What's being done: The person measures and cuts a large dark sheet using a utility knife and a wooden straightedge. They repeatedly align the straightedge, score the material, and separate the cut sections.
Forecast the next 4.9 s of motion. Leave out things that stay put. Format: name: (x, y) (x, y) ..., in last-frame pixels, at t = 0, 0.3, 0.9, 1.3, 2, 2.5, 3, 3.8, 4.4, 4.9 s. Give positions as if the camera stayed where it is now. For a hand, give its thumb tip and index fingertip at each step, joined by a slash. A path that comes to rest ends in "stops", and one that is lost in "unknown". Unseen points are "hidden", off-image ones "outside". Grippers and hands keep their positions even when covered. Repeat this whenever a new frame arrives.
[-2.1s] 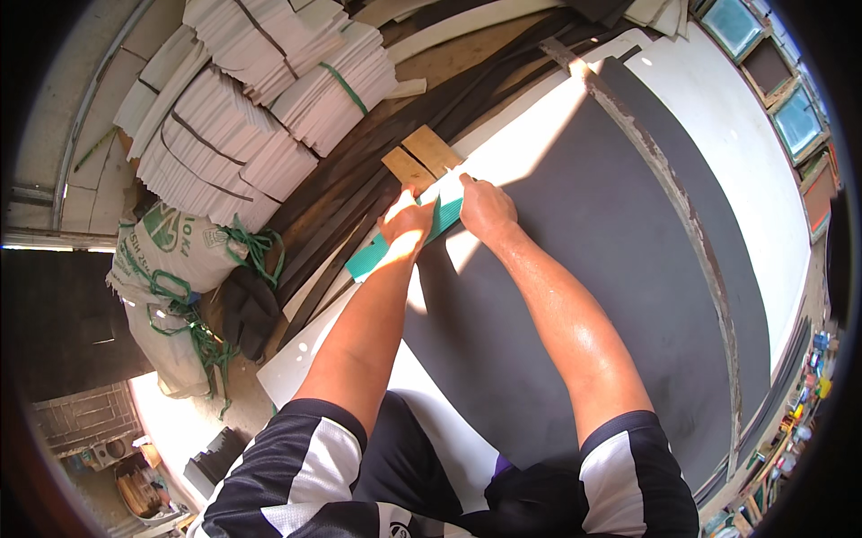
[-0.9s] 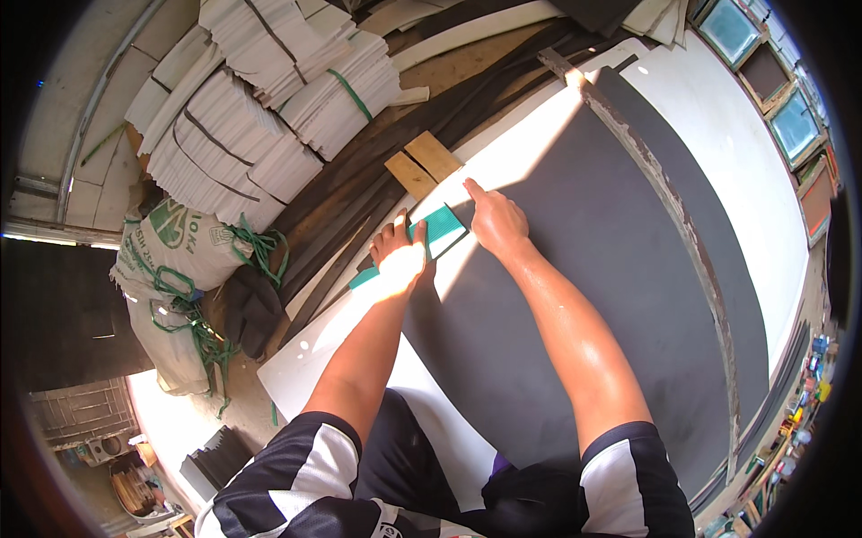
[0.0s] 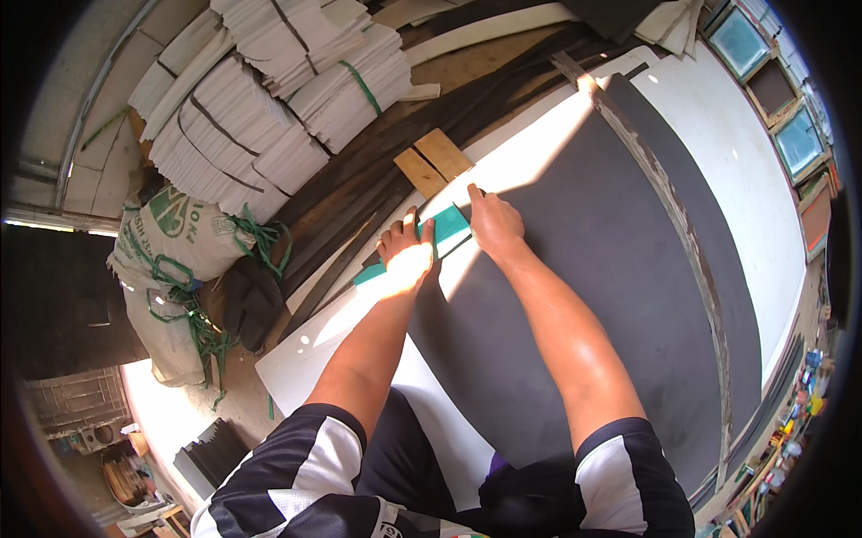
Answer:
teal foam template strip: (435, 231) (436, 233) (518, 325) (624, 410) outside outside (648, 526) (632, 518) stops
red utility knife: hidden hidden (565, 298) (657, 416) outside outside outside outside outside (662, 495)
left hand: (430, 223)/(411, 208) (430, 225)/(410, 210) (538, 323)/(525, 297) (608, 380)/(594, 353) (691, 537)/(694, 514) (699, 534)/(707, 518) (677, 501)/(681, 493) (660, 497)/(662, 493) (653, 507)/(641, 511) (655, 504)/(643, 507)
right hand: (482, 208)/(477, 191) (475, 207)/(477, 201) (557, 317)/(562, 309) (647, 418)/(639, 412) outside outside outside outside/(590, 537) outside (664, 497)/(659, 489)

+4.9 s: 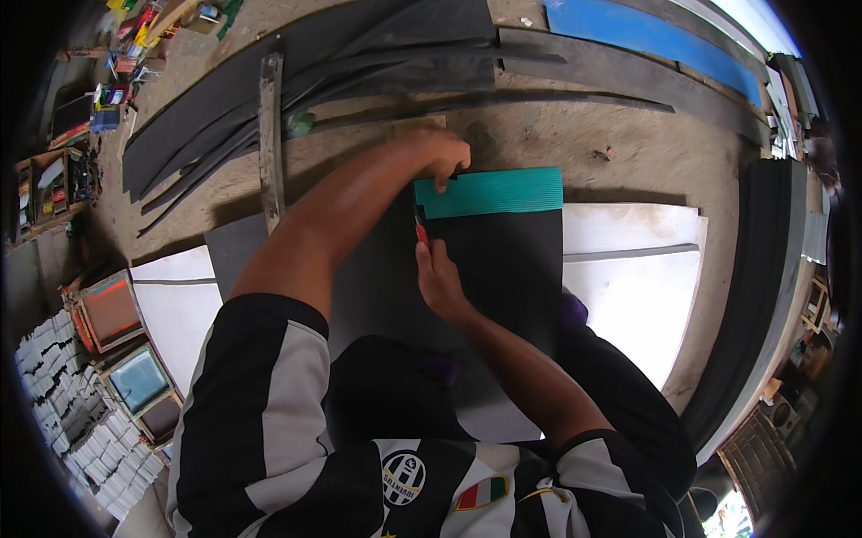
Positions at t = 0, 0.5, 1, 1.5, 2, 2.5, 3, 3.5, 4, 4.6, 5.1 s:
teal foam template strip: (489, 192) (489, 193) (487, 193) (489, 227) (573, 234) (626, 265) stops
red utility knife: (422, 231) (413, 207) (413, 212) (484, 223) (568, 267) (527, 313) (494, 320) (488, 313) (452, 364) (468, 345) (371, 423)
long worn wooden straightedge: (272, 202) (272, 202) (272, 202) (272, 202) (272, 202) (272, 202) (272, 202) (272, 202) (272, 202) (272, 202) (326, 377)
left hand: (435, 191)/(454, 170) (435, 190)/(456, 168) (435, 190)/(456, 166) (431, 223)/(447, 202) (502, 258)/(524, 222) (465, 277)/(488, 247) (461, 279)/(485, 253) (452, 273)/(476, 248) (469, 258)/(497, 236) (423, 327)/(439, 308) (306, 366)/(339, 365)
right hand: (421, 244)/(424, 251) (408, 209)/(412, 220) (409, 216)/(407, 233) (470, 241)/(490, 207) (562, 276)/(592, 250) (517, 322)/(532, 325) (471, 328)/(495, 334) (463, 326)/(488, 330) (431, 360)/(446, 374) (449, 349)/(463, 357) (362, 428)/(373, 431)

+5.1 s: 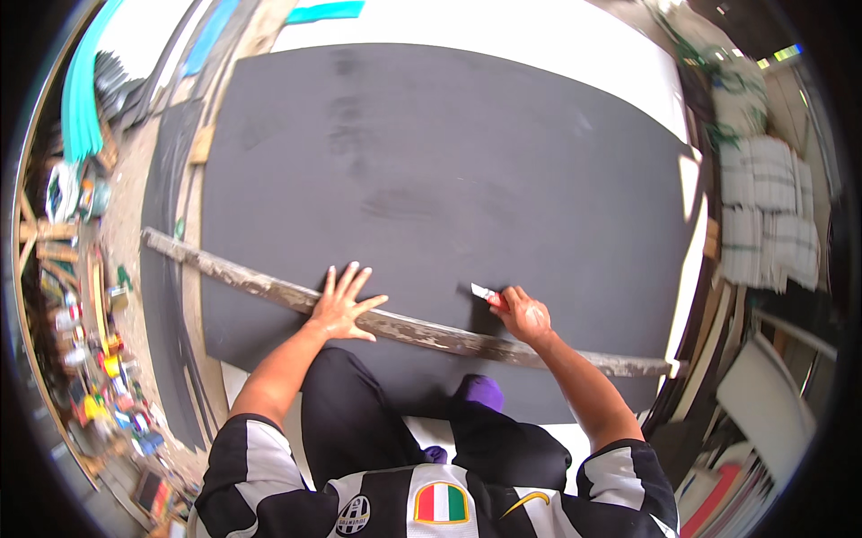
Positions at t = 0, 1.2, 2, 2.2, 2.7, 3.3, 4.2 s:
red utility knife: (489, 296) (571, 208) (572, 228) (572, 228) (576, 226) (598, 228) (598, 234)
long worn wooden straightedge: (411, 331) (535, 199) (527, 216) (526, 216) (499, 205) (415, 194) (413, 200)
left hand: (372, 339)/(383, 297) (377, 195)/(384, 150) (381, 217)/(375, 173) (380, 216)/(375, 173) (397, 213)/(399, 168) (408, 211)/(395, 173) (406, 216)/(391, 180)
right hand: (492, 310)/(505, 299) (572, 223)/(590, 202) (574, 238)/(590, 213) (574, 236)/(590, 213) (580, 234)/(593, 213) (599, 240)/(609, 212) (597, 245)/(607, 215)

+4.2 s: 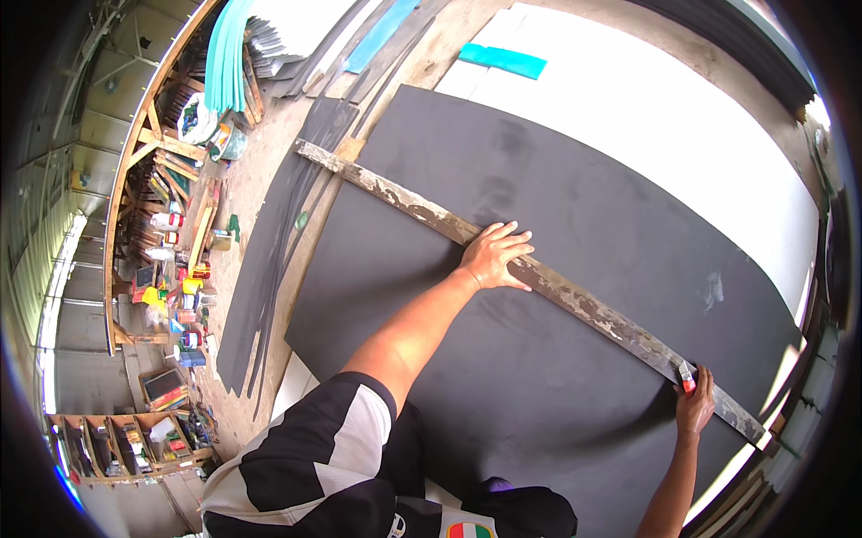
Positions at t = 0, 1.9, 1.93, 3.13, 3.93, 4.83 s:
red utility knife: (687, 381) (668, 373) (668, 373) (674, 364) (684, 363) (705, 329)
long worn wooden straightedge: (541, 278) (625, 341) (625, 342) (629, 340) (617, 329) (549, 286)
left hand: (528, 287)/(530, 246) (496, 281)/(499, 232) (496, 280)/(499, 232) (497, 274)/(506, 228) (503, 276)/(517, 234) (518, 287)/(526, 242)
right hand: (681, 390)/(703, 366) (665, 381)/(688, 367) (665, 381)/(688, 367) (664, 385)/(687, 372) (667, 386)/(692, 371) (699, 333)/(715, 330)

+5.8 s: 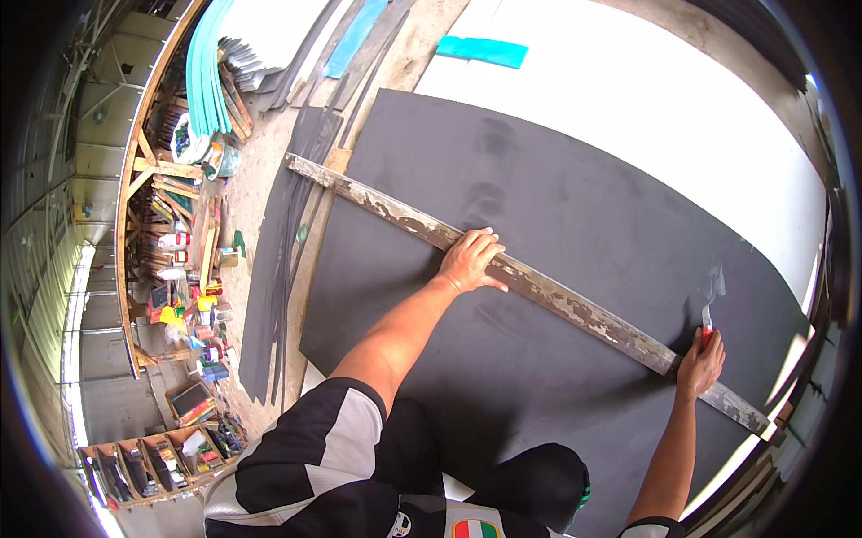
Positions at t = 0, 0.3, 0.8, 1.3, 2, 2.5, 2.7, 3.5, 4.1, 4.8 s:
red utility knife: (706, 328) (705, 324) (695, 319) (685, 327) (689, 345) (601, 274) (607, 273) (620, 276) (591, 242) (393, 184)
long worn wooden straightedge: (536, 285) (541, 290) (600, 321) (617, 348) (559, 320) (484, 269) (497, 278) (465, 262) (448, 246) (433, 234)
left hand: (504, 289)/(501, 246) (501, 289)/(499, 246) (495, 269)/(490, 232) (506, 222)/(484, 212) (530, 248)/(509, 230) (552, 236)/(533, 230) (450, 189)/(434, 191) (319, 171)/(344, 198) (332, 167)/(352, 198) (337, 171)/(357, 199)
right hand: (700, 332)/(716, 328) (697, 332)/(713, 329) (689, 326)/(701, 326) (682, 336)/(696, 333) (684, 353)/(696, 353) (592, 282)/(612, 278) (598, 282)/(617, 278) (612, 284)/(628, 281) (583, 248)/(593, 246) (391, 191)/(399, 191)

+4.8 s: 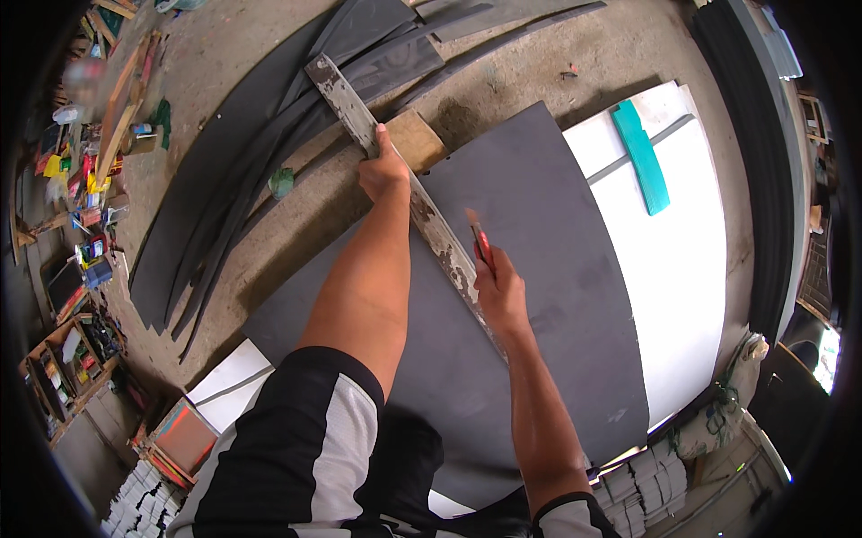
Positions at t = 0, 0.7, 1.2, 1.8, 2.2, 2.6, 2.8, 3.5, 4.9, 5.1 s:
red utility knife: (481, 242) (431, 197) (429, 194) (423, 187) (416, 182) (424, 196) (444, 225) (514, 346) (553, 414) (551, 410)
long worn wooden straightedge: (478, 299) (466, 296) (468, 299) (355, 116) (349, 110) (346, 114) (417, 221) (475, 331) (524, 388) (529, 396)
left hand: (381, 124)/(380, 166) (385, 124)/(384, 168) (384, 124)/(384, 168) (383, 125)/(385, 168) (377, 123)/(380, 168) (374, 124)/(375, 169) (374, 124)/(375, 169) (356, 110)/(344, 150) (537, 321)/(537, 289) (554, 369)/(561, 345)
right hand: (481, 260)/(480, 252) (443, 225)/(446, 214) (441, 223)/(444, 192) (433, 214)/(439, 207) (420, 209)/(429, 196) (432, 229)/(438, 214) (456, 260)/(459, 246) (526, 373)/(528, 365) (557, 433)/(559, 425) (553, 426)/(557, 418)

